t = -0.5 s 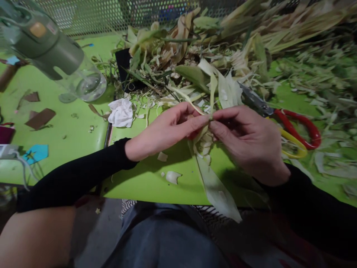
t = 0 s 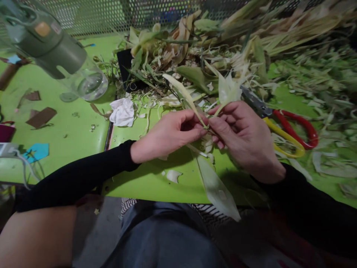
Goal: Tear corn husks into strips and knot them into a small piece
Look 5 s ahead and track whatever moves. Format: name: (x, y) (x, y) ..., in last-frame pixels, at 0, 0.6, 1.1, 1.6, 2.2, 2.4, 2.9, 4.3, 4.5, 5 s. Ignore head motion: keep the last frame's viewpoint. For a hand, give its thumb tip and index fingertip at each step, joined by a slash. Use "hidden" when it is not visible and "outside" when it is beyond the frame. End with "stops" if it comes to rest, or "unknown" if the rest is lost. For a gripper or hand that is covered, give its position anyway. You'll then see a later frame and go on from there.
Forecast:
knotted pale corn husk strips: (207, 127) (206, 127) (193, 102) (194, 110) (202, 108) (199, 113) (205, 120) (206, 123) (206, 120) (195, 126)
left hand: (212, 129)/(205, 128) (209, 134)/(202, 134) (200, 95)/(199, 99) (204, 104)/(200, 108) (207, 101)/(207, 106) (210, 107)/(203, 108) (206, 122)/(207, 120) (209, 124)/(202, 132) (209, 123)/(202, 130) (203, 143)/(189, 142)
right hand: (205, 116)/(212, 117) (201, 119)/(207, 121) (205, 118)/(210, 116) (190, 138)/(204, 152) (199, 135)/(203, 142) (204, 128)/(200, 132) (210, 120)/(207, 125) (208, 118)/(214, 116) (208, 117)/(207, 118) (196, 131)/(192, 134)

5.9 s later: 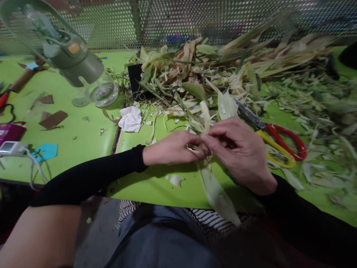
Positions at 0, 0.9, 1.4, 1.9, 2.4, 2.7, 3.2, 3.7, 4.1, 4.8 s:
knotted pale corn husk strips: (205, 133) (208, 142) (210, 149) (212, 151) (212, 152) (210, 150) (211, 146) (211, 146) (215, 141) (211, 141)
left hand: (204, 153)/(198, 159) (209, 153)/(207, 153) (206, 156)/(212, 154) (212, 161)/(209, 161) (211, 166)/(209, 162) (213, 157)/(210, 155) (220, 160)/(209, 149) (215, 150)/(208, 145) (218, 144)/(209, 143) (222, 149)/(207, 144)
right hand: (202, 134)/(204, 138) (212, 142)/(216, 149) (217, 145)/(221, 156) (218, 150)/(227, 162) (218, 155)/(229, 166) (211, 151)/(215, 156) (210, 139)/(217, 146) (214, 140)/(214, 145) (217, 134)/(219, 137) (215, 138)/(217, 140)

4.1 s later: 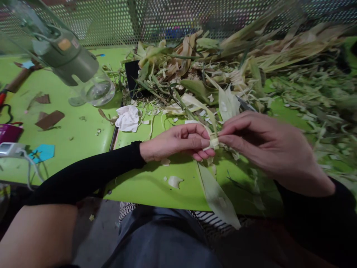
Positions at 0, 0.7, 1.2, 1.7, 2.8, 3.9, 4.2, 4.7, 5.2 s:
knotted pale corn husk strips: (214, 141) (210, 141) (213, 137) (212, 133) (196, 132) (201, 136) (201, 126) (203, 125) (206, 133)
left hand: (218, 145)/(208, 143) (222, 150)/(205, 144) (214, 147)/(207, 135) (217, 138)/(199, 129) (225, 147)/(206, 135) (220, 142)/(204, 146) (203, 114)/(206, 128) (203, 118)/(209, 124) (212, 121)/(221, 142)
right hand: (216, 133)/(218, 137) (215, 138)/(216, 139) (213, 133)/(220, 110) (199, 141)/(200, 124) (201, 139)/(199, 133) (206, 128)/(211, 129) (217, 116)/(214, 128) (219, 115)/(215, 125) (203, 126)/(204, 125)

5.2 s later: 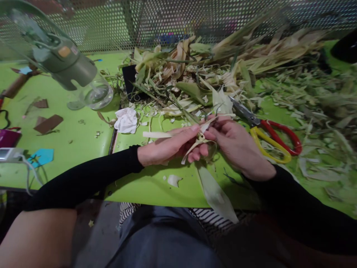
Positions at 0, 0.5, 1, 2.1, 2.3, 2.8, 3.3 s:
knotted pale corn husk strips: (201, 132) (205, 131) (199, 127) (190, 122) (190, 122) (196, 132) (195, 125)
left hand: (207, 121)/(216, 141) (206, 128)/(213, 144) (202, 117)/(207, 136) (198, 122)/(203, 118) (199, 121)/(205, 117) (211, 142)/(210, 131) (191, 113)/(214, 114)
right hand: (199, 125)/(200, 124) (212, 118)/(211, 122) (203, 128)/(212, 116) (188, 147)/(192, 156) (187, 151)/(193, 161) (209, 115)/(210, 139) (219, 118)/(215, 144)

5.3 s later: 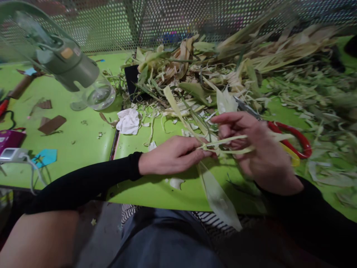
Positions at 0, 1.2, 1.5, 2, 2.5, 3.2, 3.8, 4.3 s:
knotted pale corn husk strips: (205, 146) (204, 137) (201, 128) (200, 134) (204, 132) (206, 130) (204, 135) (206, 140)
left hand: (215, 151)/(211, 160) (208, 145)/(197, 149) (210, 135)/(207, 130) (211, 138)/(205, 130) (203, 127)/(204, 128) (216, 127)/(206, 124) (217, 138)/(207, 134) (216, 149)/(200, 148)
right hand: (249, 109)/(215, 122) (200, 133)/(210, 141) (206, 127)/(209, 142) (201, 131)/(209, 138) (216, 124)/(210, 133) (221, 125)/(209, 130) (219, 125)/(212, 131) (214, 129)/(215, 135)

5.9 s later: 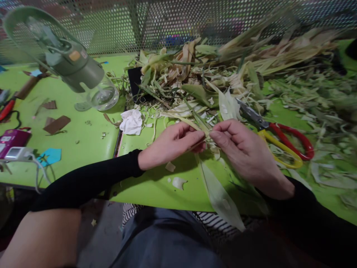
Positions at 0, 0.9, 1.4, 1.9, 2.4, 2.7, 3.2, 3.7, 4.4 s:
knotted pale corn husk strips: (207, 133) (209, 136) (206, 135) (205, 138) (205, 139) (204, 139) (207, 142) (200, 135) (201, 142)
left hand: (220, 131)/(202, 144) (207, 135)/(203, 146) (203, 139)/(191, 147) (209, 144)/(199, 153) (206, 146)/(203, 144) (201, 144)/(198, 146) (209, 146)/(201, 144) (202, 126)/(195, 136) (205, 143)/(197, 138)
right hand: (206, 130)/(210, 136) (209, 128)/(212, 135) (202, 139)/(203, 137) (207, 134)/(208, 135) (202, 135)/(213, 136) (200, 136)/(211, 134) (203, 143)/(218, 138) (200, 132)/(204, 138) (203, 142)/(209, 150)

